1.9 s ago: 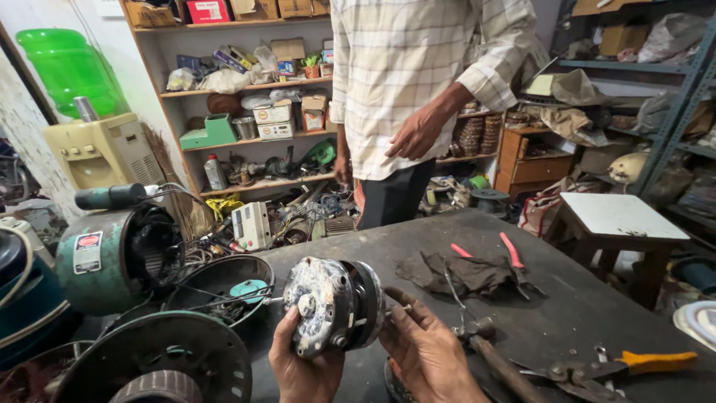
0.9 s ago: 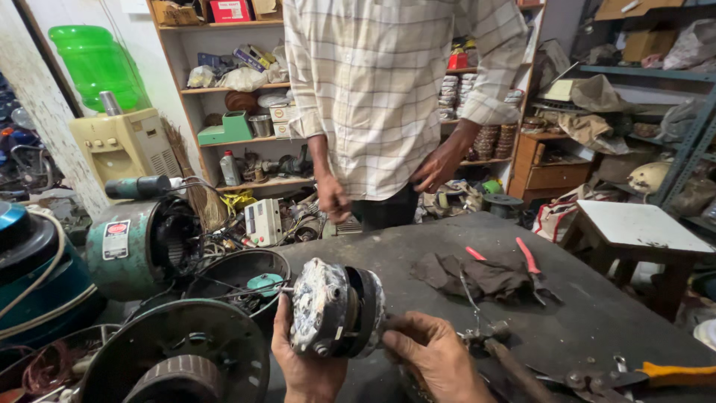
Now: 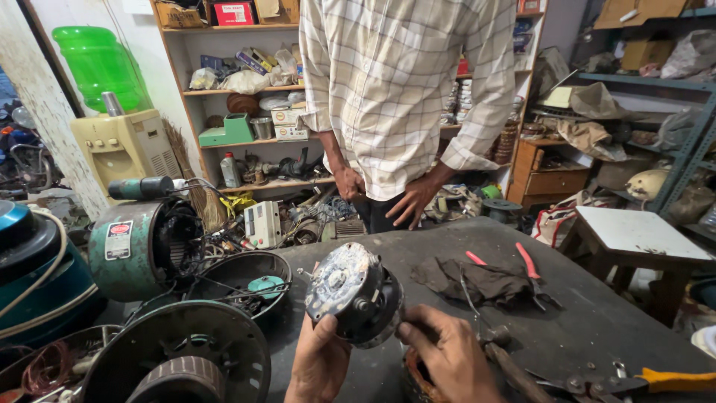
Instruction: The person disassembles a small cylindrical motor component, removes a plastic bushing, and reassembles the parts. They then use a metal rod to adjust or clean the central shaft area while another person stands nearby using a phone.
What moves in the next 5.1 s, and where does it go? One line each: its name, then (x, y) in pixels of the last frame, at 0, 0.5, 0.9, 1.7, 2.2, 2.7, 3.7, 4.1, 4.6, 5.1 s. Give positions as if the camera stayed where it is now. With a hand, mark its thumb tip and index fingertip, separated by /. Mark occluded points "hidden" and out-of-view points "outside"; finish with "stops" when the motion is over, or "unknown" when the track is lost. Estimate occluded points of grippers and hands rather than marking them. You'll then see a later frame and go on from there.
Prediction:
small cylindrical motor with a worn silver end cap: (354, 294) (350, 301) (356, 306) (361, 302) (358, 296) (374, 304) (366, 285) (334, 279) (347, 298) (345, 296)
left hand: (328, 318)/(329, 271) (290, 300)/(328, 279) (311, 303)/(340, 286) (319, 305)/(343, 280) (329, 302)/(334, 275) (372, 315)/(323, 257) (366, 307)/(309, 279) (338, 298)/(275, 276) (359, 312)/(292, 273) (352, 304)/(291, 279)
right hand: (404, 327)/(404, 316) (396, 331)/(400, 331) (403, 328)/(401, 319) (412, 323)/(415, 314) (420, 317)/(414, 307) (436, 297)/(403, 301) (397, 273)/(378, 285) (526, 311)/(528, 293) (582, 354)/(580, 336) (392, 324)/(385, 309)

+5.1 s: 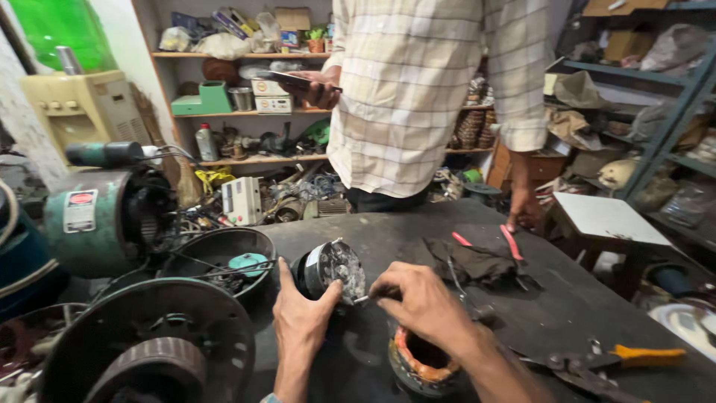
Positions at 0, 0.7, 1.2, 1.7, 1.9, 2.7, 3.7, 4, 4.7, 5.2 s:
right hand: (380, 303)/(374, 288) (367, 298)/(370, 286) (361, 302)/(372, 294) (360, 296)/(374, 298) (361, 299)/(377, 295) (363, 300)/(368, 295) (366, 303)/(365, 289) (361, 296)/(375, 293) stops

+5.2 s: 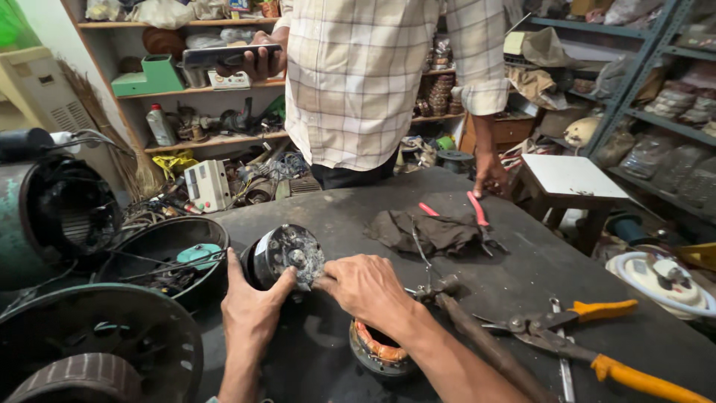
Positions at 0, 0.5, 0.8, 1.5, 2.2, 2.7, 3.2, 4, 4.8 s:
right hand: (317, 281)/(333, 280) (316, 281)/(333, 273) (327, 285)/(327, 272) (335, 282)/(327, 269) (322, 278)/(337, 273) (330, 282)/(330, 267) (330, 285)/(326, 269) (322, 278)/(336, 272) (320, 281)/(335, 274)

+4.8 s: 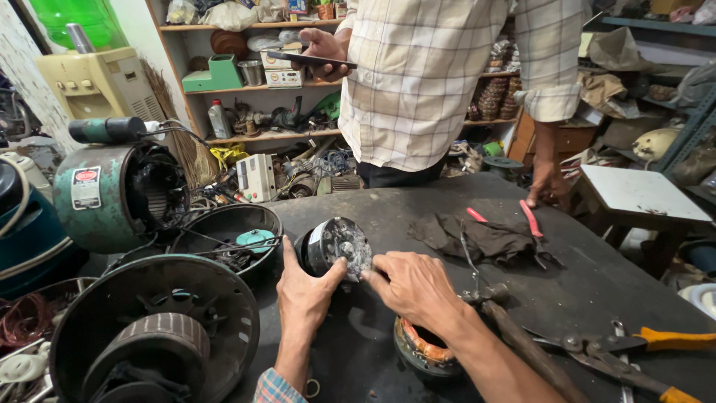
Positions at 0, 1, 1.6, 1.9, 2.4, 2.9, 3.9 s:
left hand: (344, 262)/(280, 237) (343, 263)/(278, 237) (343, 263)/(278, 236) (340, 262)/(278, 237) (340, 262)/(277, 236) (333, 264)/(271, 237) (329, 264)/(268, 238)
right hand: (366, 274)/(381, 270) (368, 270)/(384, 269) (365, 269)/(380, 279) (364, 276)/(377, 282) (363, 275)/(375, 273) (367, 280)/(366, 271) (395, 254)/(393, 242)

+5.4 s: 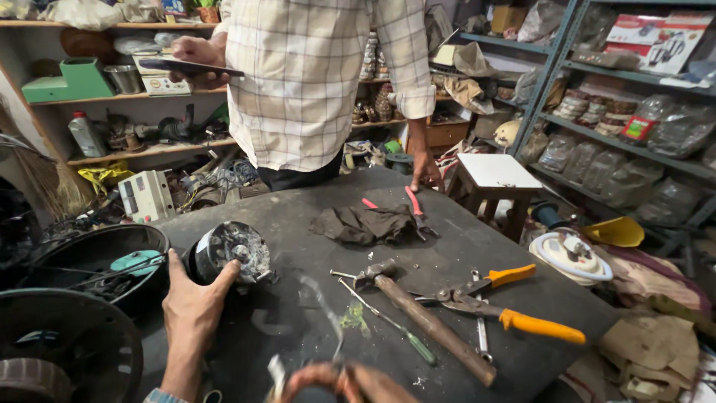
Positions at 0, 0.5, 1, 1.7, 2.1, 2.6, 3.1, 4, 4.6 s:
stator ring with copper windings: (319, 388) (327, 370) (330, 361) stops
hammer with a wooden handle: (427, 321) (427, 321) (423, 315) (474, 256) (476, 266) stops
right hand: outside/(309, 398) (355, 389)/(353, 378) (447, 355)/(442, 313) (499, 280)/(502, 258) (373, 274)/(366, 266) (348, 267)/(343, 259) (277, 275)/(264, 258) (274, 274)/(281, 267) (272, 284)/(284, 267)

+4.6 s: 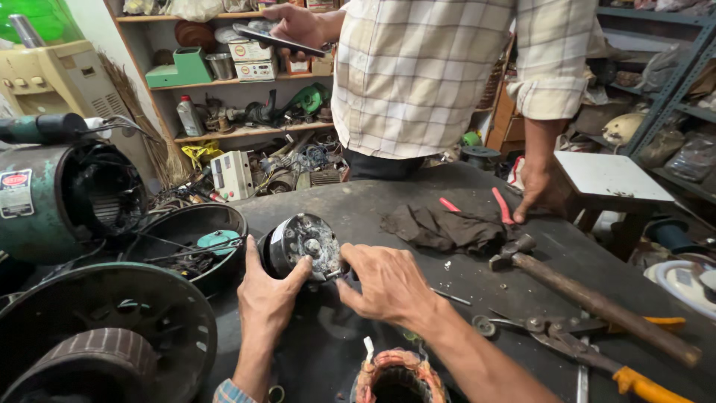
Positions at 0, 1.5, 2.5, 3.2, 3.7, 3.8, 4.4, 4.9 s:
right hand: (339, 282)/(352, 266) (331, 268)/(350, 276) (324, 264)/(340, 273) (326, 263)/(346, 280) (329, 268)/(348, 276) (329, 265)/(348, 279) (327, 263)/(350, 278) (337, 268)/(352, 274)

